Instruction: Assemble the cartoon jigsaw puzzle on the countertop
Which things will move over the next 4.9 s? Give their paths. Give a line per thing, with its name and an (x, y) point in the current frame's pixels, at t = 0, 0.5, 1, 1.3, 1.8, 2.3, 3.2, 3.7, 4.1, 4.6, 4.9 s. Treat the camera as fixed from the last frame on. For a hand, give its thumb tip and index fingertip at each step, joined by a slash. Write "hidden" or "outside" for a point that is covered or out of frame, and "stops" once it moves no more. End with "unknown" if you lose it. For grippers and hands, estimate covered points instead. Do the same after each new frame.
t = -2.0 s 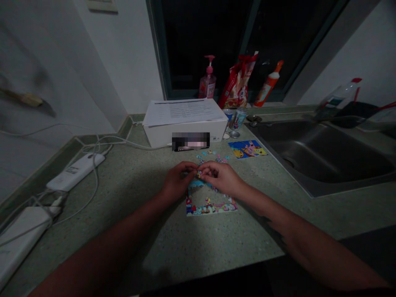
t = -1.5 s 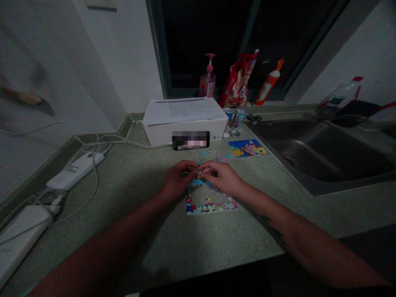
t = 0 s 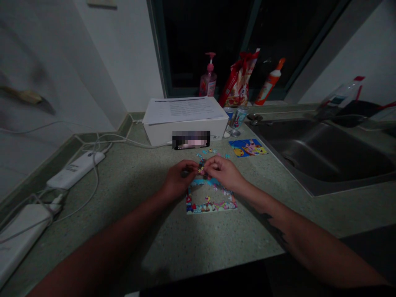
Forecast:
small jigsaw piece: (199, 168) (187, 163) hidden hidden hidden hidden hidden hidden hidden hidden hidden
small turquoise jigsaw piece: hidden hidden hidden hidden hidden hidden hidden (196, 163) (202, 167) (206, 166) (213, 166)
left hand: (196, 172)/(197, 168) (186, 163)/(187, 162) (179, 164)/(182, 163) (193, 172)/(201, 166) (195, 174)/(200, 170) (189, 169)/(193, 167) (187, 169)/(192, 167) (188, 168)/(192, 166) (197, 175)/(201, 171) (201, 181)/(203, 181) (202, 186)/(204, 185)
right hand: (203, 169)/(205, 168) (216, 156)/(214, 155) (215, 160)/(209, 159) (206, 168)/(199, 166) (209, 167)/(204, 163) (208, 166)/(204, 162) (198, 165)/(196, 166) (201, 166)/(198, 167) (205, 170)/(201, 167) (209, 169)/(206, 169) (217, 168)/(213, 171)

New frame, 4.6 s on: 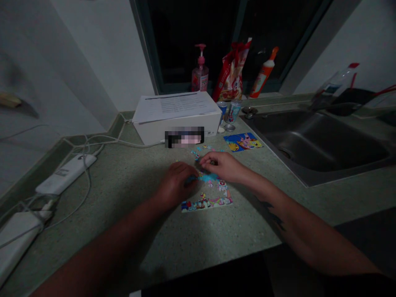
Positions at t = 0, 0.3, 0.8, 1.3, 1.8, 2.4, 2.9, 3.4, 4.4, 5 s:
small turquoise jigsaw piece: (200, 163) (207, 163) (206, 164) (204, 171) (201, 174) (200, 176) (200, 177) stops
left hand: (195, 179)/(197, 178) (197, 183)/(199, 183) (198, 183)/(200, 182) (196, 180)/(198, 178) (195, 178)/(197, 174) (195, 178)/(199, 173) (195, 179)/(199, 174) (195, 181)/(200, 175) (196, 179)/(200, 176) (175, 162)/(177, 157)
right hand: (204, 166)/(200, 167) (211, 165)/(208, 167) (211, 166)/(206, 168) (206, 172)/(205, 175) (205, 176)/(202, 176) (204, 174)/(202, 176) (204, 175)/(202, 177) (205, 177)/(204, 179) (204, 175)/(204, 176) (215, 160)/(211, 162)

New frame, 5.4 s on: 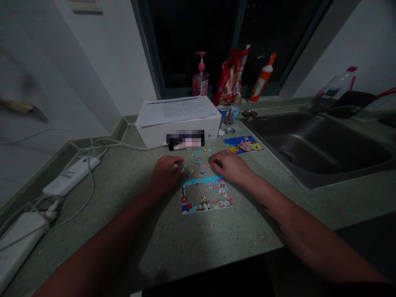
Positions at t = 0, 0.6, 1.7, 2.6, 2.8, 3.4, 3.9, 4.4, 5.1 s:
right hand: (214, 163)/(211, 165) (214, 164)/(211, 165) (215, 160)/(212, 162) (227, 153)/(216, 146) (233, 146)/(220, 136) (229, 155)/(215, 148) (219, 152)/(215, 152) (214, 155)/(210, 155) (217, 155)/(214, 155)

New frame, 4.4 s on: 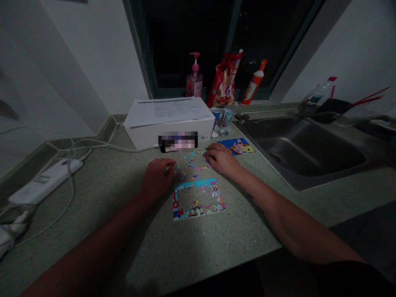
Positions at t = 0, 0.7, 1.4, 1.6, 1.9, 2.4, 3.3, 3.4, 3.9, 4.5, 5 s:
right hand: (207, 157)/(203, 157) (210, 157)/(207, 158) (205, 162)/(202, 161) (204, 163)/(200, 162) (207, 161)/(201, 160) (206, 162)/(202, 162) (200, 167)/(200, 168) (199, 170)/(199, 170) (217, 158)/(212, 159) (217, 161)/(212, 162) (226, 159)/(215, 162)

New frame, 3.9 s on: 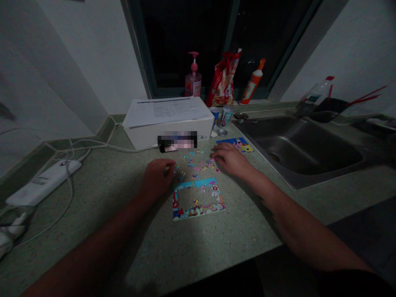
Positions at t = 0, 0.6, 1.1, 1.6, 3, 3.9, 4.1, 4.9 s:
small jigsaw piece: hidden hidden hidden hidden (173, 171) (184, 173) (185, 174) (187, 176)
left hand: (171, 167)/(175, 166) (171, 167)/(175, 166) (172, 168)/(176, 166) (171, 167)/(175, 165) (172, 175)/(175, 171) (181, 174)/(183, 174) (185, 176)/(184, 175) (185, 175)/(183, 174)
right hand: (217, 157)/(211, 159) (217, 160)/(211, 161) (226, 158)/(215, 162) (221, 160)/(212, 162) (218, 158)/(209, 157) (190, 179)/(187, 174) (189, 180)/(187, 177) (191, 181)/(188, 177)

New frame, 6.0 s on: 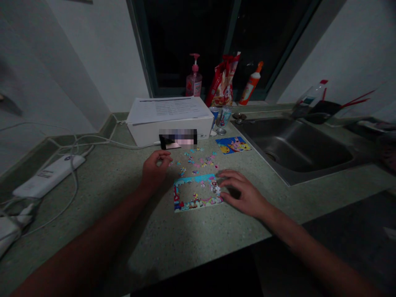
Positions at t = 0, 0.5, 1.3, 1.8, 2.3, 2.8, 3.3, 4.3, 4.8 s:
right hand: (222, 193)/(218, 188) (219, 196)/(215, 191) (219, 197)/(215, 191) (218, 197)/(213, 193) (219, 196)/(214, 193) (218, 196)/(214, 192) (220, 196)/(216, 196) (220, 147)/(216, 148) (224, 149)/(217, 150)

